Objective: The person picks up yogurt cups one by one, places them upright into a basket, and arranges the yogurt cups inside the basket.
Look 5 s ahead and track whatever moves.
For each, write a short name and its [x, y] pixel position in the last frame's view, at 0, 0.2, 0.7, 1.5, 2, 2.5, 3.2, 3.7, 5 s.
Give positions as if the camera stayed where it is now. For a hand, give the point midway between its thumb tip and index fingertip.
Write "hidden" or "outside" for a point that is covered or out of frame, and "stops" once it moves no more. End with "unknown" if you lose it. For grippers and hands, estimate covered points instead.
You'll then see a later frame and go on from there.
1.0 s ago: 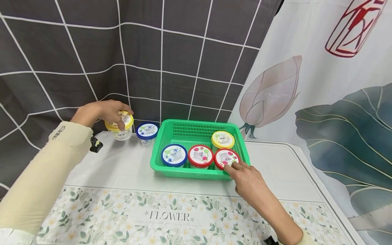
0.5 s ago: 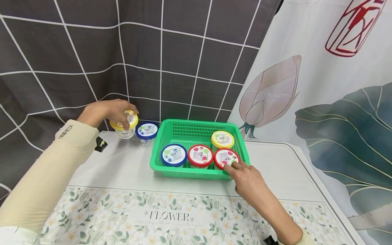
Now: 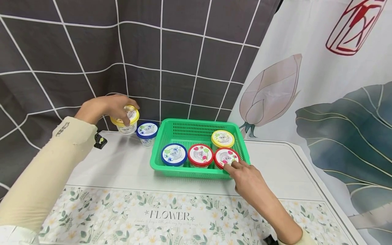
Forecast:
yellow-lidded yogurt cup: [127, 120] [129, 119] [138, 118] [150, 119] [158, 119] [162, 120] [171, 121] [177, 123] [195, 135]
left hand: [134, 117] [136, 117] [144, 116] [157, 117] [164, 117] [169, 118] [178, 119] [186, 121] [206, 131]

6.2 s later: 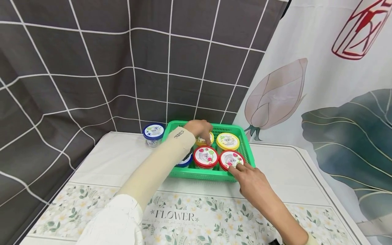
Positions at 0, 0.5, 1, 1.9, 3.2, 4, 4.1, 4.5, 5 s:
left hand: [214, 138] [215, 138] [217, 135] [207, 133] [187, 126] [177, 123] [175, 123] [168, 123] [164, 128]

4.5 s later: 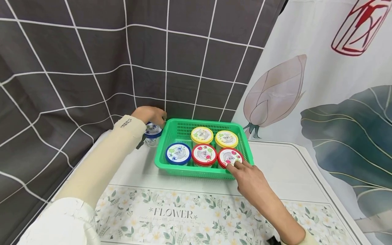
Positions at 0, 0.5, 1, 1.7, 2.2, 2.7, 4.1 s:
left hand: [166, 121] [162, 126] [162, 128] [163, 129] [163, 129] [163, 129] [159, 129]

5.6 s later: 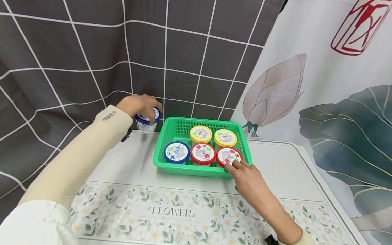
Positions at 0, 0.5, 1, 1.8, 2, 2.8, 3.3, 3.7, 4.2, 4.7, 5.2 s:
blue-lidded yogurt cup: [148, 119] [149, 117] [151, 115] [157, 114] [159, 114] [170, 117] [177, 123] [181, 128] [182, 132] stops
left hand: [159, 117] [161, 113] [163, 110] [171, 110] [172, 109] [183, 113] [189, 121] [192, 125] [194, 129] [192, 131] [190, 132]

